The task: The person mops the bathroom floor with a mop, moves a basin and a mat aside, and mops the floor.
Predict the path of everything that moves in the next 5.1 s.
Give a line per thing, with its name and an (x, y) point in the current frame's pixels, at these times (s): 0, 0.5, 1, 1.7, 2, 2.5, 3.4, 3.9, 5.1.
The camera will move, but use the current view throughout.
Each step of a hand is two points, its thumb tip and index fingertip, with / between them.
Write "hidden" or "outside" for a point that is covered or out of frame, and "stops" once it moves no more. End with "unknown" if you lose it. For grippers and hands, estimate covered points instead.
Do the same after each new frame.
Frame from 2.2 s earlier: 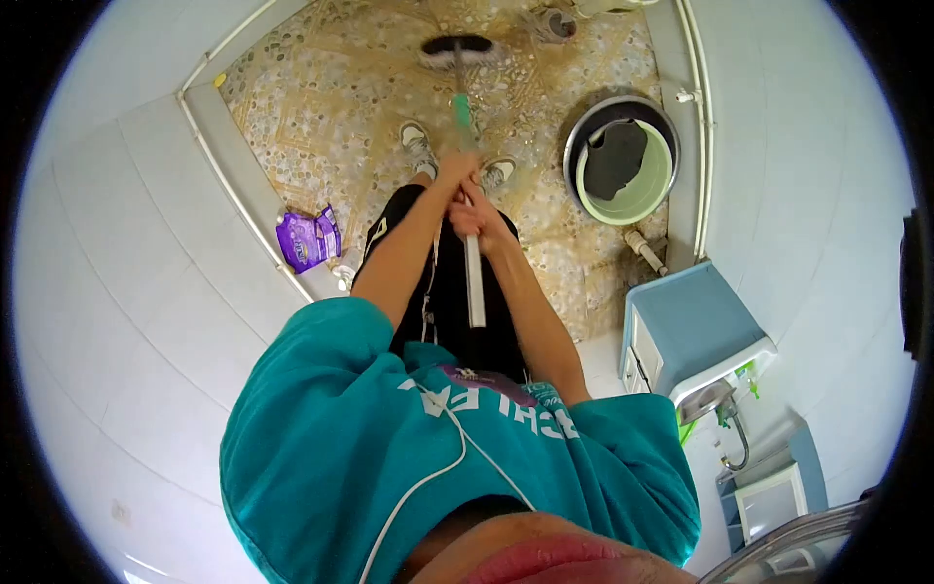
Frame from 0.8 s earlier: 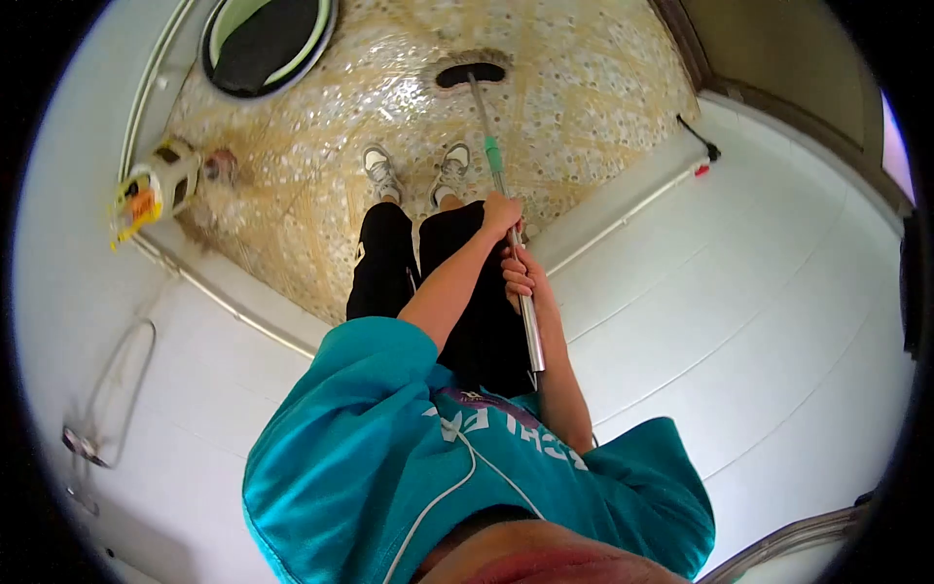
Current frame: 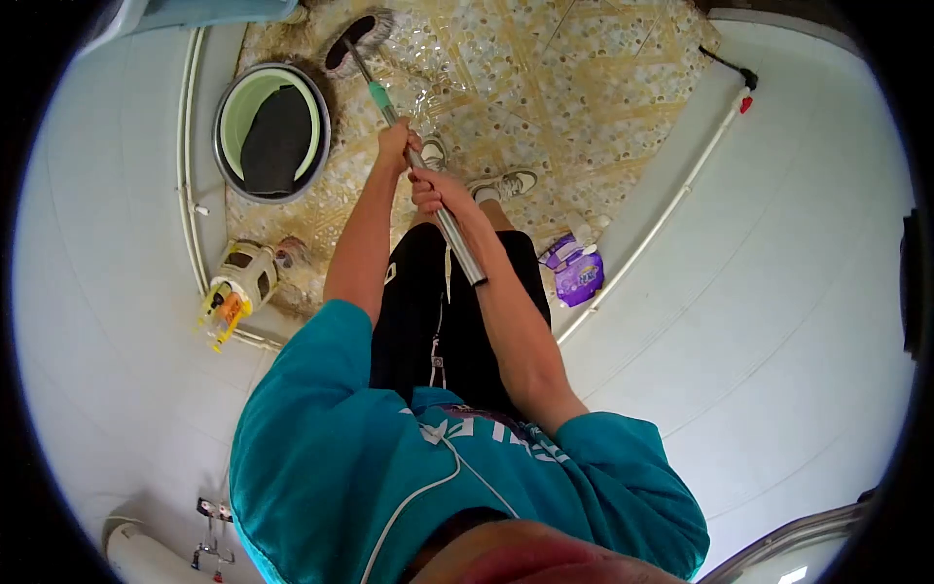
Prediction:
mop with metal handle and green collar: (381, 98) (544, 106) (576, 102) (291, 50) (354, 41) (285, 43) (308, 138) (389, 59) outside
left hand: (409, 117)/(408, 129) (544, 156)/(536, 167) (569, 158)/(557, 170) (327, 69)/(327, 80) (407, 63)/(410, 73) (330, 52)/(337, 60) (358, 143)/(363, 150) (453, 52)/(469, 61) outside
right hand: (417, 166)/(416, 178) (547, 209)/(535, 210) (562, 185)/(546, 193) (319, 88)/(321, 104) (426, 82)/(430, 97) (325, 54)/(327, 65) (358, 169)/(377, 189) (495, 51)/(498, 68) outside/(695, 2)

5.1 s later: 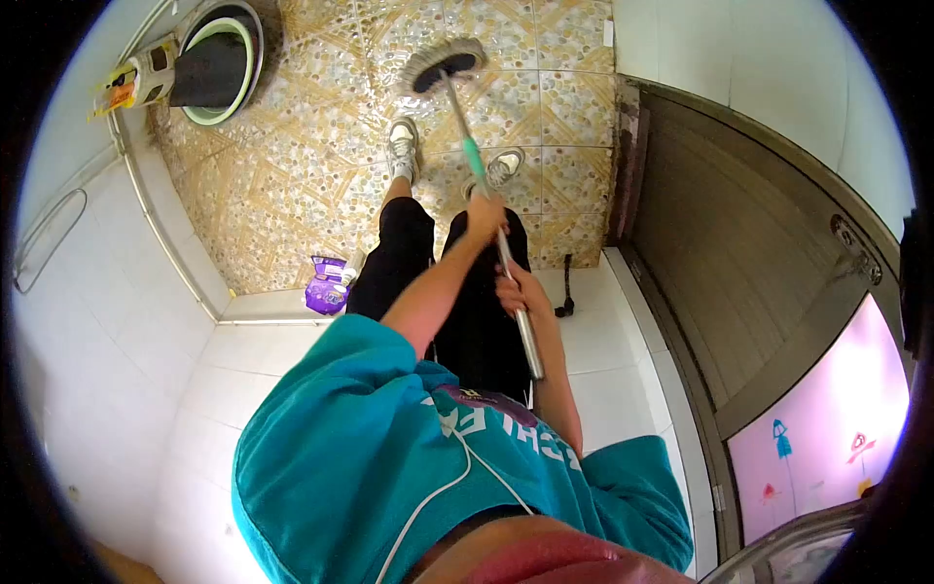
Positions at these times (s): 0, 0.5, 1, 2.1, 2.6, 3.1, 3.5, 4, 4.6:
mop with metal handle and green collar: (474, 158) (538, 127) (532, 22) (512, 284) (513, 290) (394, 248) (448, 297) (393, 233) (363, 241)
left hand: (498, 194)/(495, 203) (548, 168)/(542, 185) (533, 56)/(530, 61) (474, 286)/(463, 279) (487, 265)/(481, 256) (362, 222)/(354, 215) (435, 259)/(436, 251) (385, 194)/(388, 187) (367, 191)/(370, 185)
right hand: (512, 260)/(500, 270) (552, 224)/(537, 238) (535, 105)/(520, 102) (446, 324)/(459, 311) (459, 285)/(470, 280) (326, 242)/(344, 232) (415, 279)/(424, 273) (371, 208)/(389, 207) (339, 211)/(348, 210)

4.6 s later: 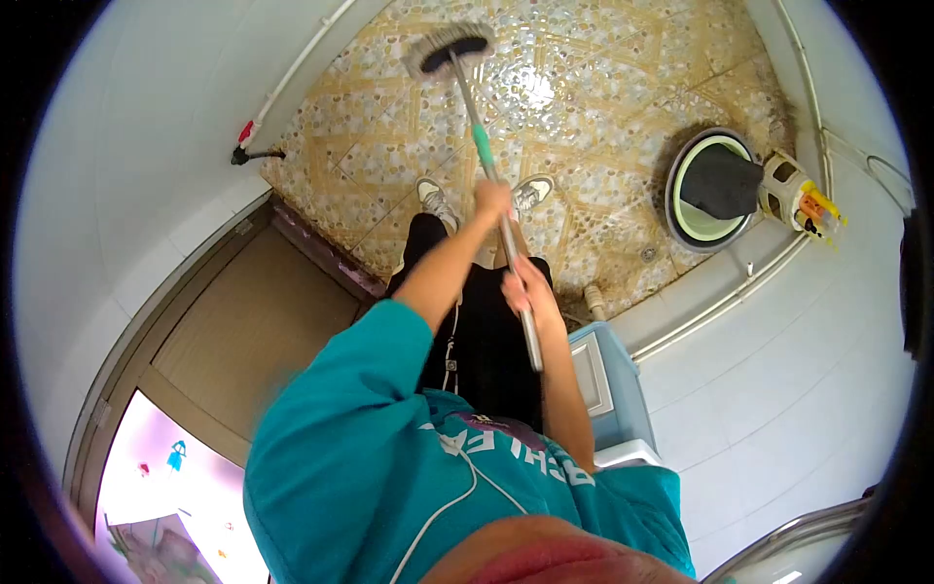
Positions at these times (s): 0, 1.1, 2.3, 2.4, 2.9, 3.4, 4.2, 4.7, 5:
mop with metal handle and green collar: (483, 145) (503, 124) (557, 232) (546, 268) (513, 309) (502, 298) (602, 291) (583, 291) (637, 302)
left hand: (506, 187)/(505, 194) (512, 173)/(507, 181) (529, 262)/(522, 268) (518, 300)/(510, 303) (476, 338)/(461, 341) (464, 306)/(454, 306) (570, 280)/(562, 277) (541, 276)/(532, 271) (605, 280)/(601, 277)
right hand: (519, 260)/(510, 259) (515, 248)/(505, 236) (515, 339)/(511, 338) (502, 367)/(494, 370) (427, 390)/(432, 369) (422, 341)/(428, 332) (550, 298)/(550, 294) (537, 326)/(532, 324) (608, 317)/(606, 310)

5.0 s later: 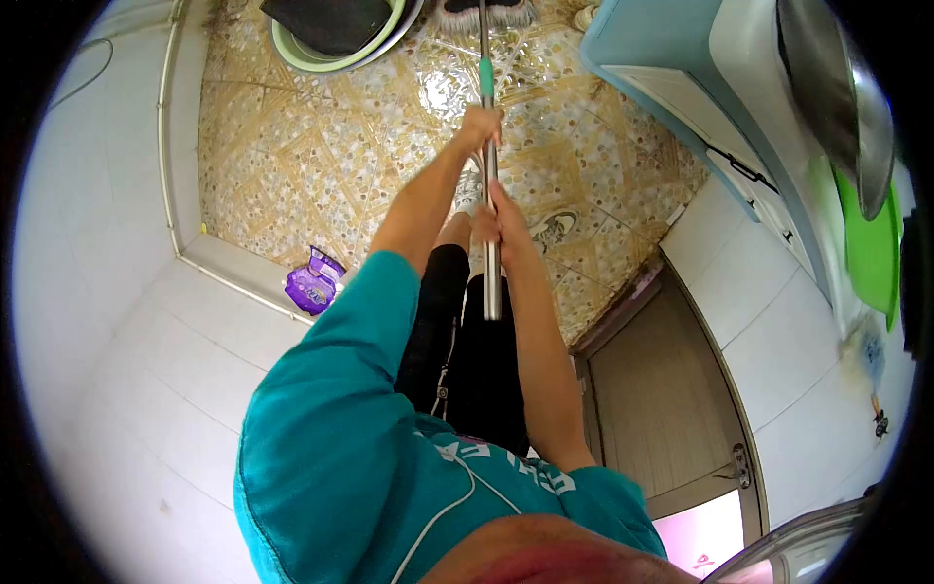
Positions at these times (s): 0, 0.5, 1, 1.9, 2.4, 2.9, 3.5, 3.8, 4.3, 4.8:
mop with metal handle and green collar: (486, 79) (503, 182) (408, 182) (303, 281) (252, 296) (218, 288) (184, 285) (171, 270) (212, 223) (166, 199)
left hand: (503, 113)/(499, 125) (521, 223)/(521, 238) (445, 209)/(449, 225) (335, 270)/(348, 273) (281, 280)/(289, 283) (241, 273)/(248, 277) (203, 273)/(207, 277) (188, 256)/(191, 260) (235, 223)/(244, 231) (196, 188)/(198, 194)
right hand: (496, 182)/(484, 198) (523, 309)/(512, 304) (453, 284)/(449, 276) (343, 307)/(349, 309) (272, 328)/(273, 332) (225, 314)/(230, 319) (194, 307)/(198, 309) (180, 284)/(184, 287) (212, 276)/(215, 281) (178, 231)/(182, 235)

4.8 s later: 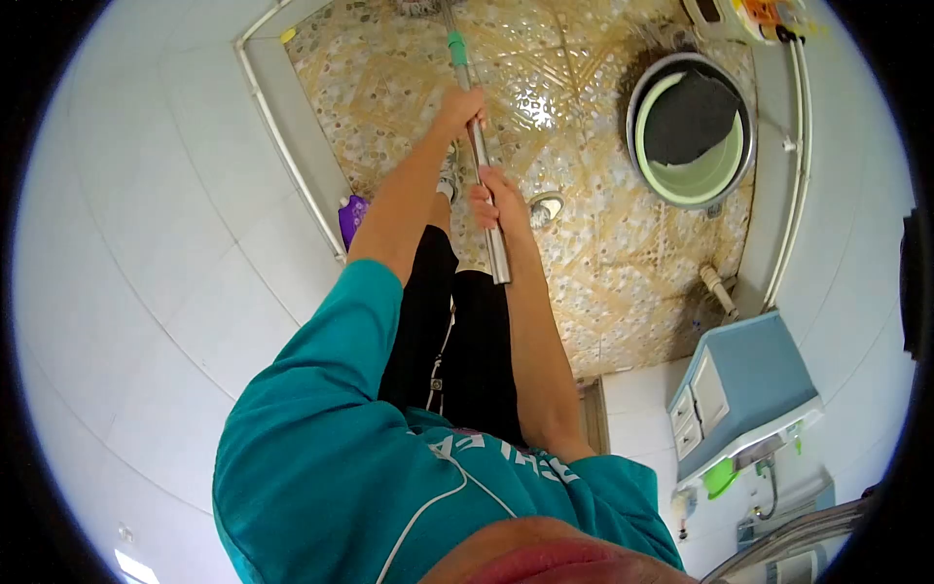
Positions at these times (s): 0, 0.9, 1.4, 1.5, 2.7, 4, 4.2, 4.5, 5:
mop with metal handle and green collar: (458, 50) (549, 24) (554, 104) (558, 129) (572, 104) (536, 93) (535, 77) (560, 172) (566, 205)
left hand: (484, 89)/(485, 105) (551, 82)/(547, 92) (558, 168)/(550, 185) (556, 185)/(549, 201) (559, 157)/(549, 170) (515, 139)/(506, 151) (519, 115)/(511, 130) (549, 216)/(541, 228) (542, 249)/(535, 259)
right hand: (485, 167)/(485, 181) (552, 139)/(539, 165) (546, 259)/(534, 255) (552, 270)/(539, 262) (540, 230)/(531, 224) (512, 218)/(498, 211) (516, 204)/(500, 205) (535, 312)/(525, 316) (520, 322)/(502, 345)

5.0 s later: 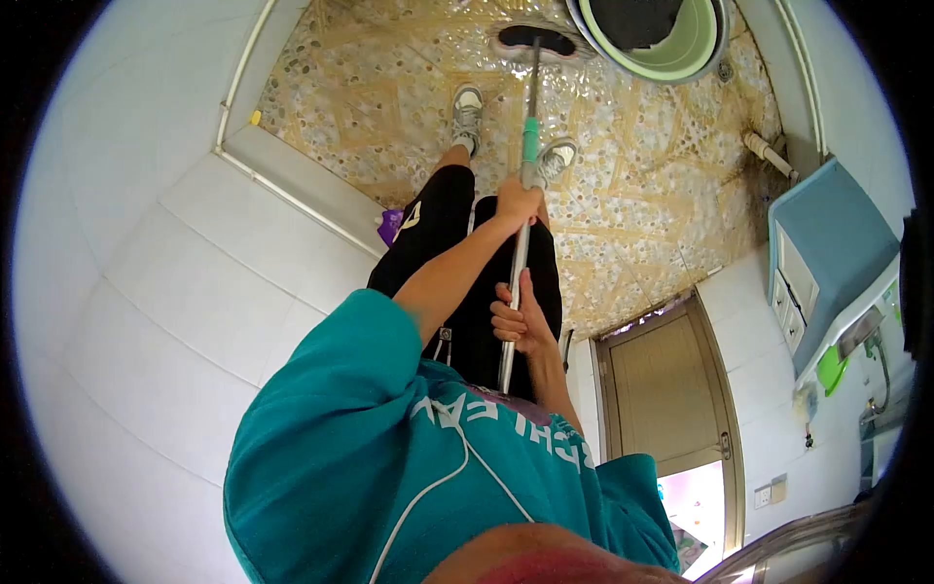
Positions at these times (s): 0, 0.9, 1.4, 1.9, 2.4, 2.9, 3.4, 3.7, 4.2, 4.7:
mop with metal handle and green collar: (530, 140) (561, 176) (649, 262) (715, 231) (685, 224) (759, 176) (789, 135) (776, 76) (742, 23) (765, 0)
left hand: (537, 190)/(535, 202) (560, 200)/(555, 213) (630, 288)/(623, 291) (681, 239)/(672, 244) (650, 243)/(644, 249) (722, 181)/(717, 186) (756, 140)/(749, 137) (738, 86)/(734, 86) (719, 49)/(711, 51) (746, 26)/(743, 29)
right hand: (528, 272)/(512, 301) (589, 301)/(580, 306) (620, 363)/(622, 358) (664, 314)/(663, 305) (640, 314)/(643, 299) (731, 239)/(730, 245) (768, 187)/(768, 197) (759, 148)/(751, 156) (732, 110)/(721, 121) (771, 64)/(760, 72)

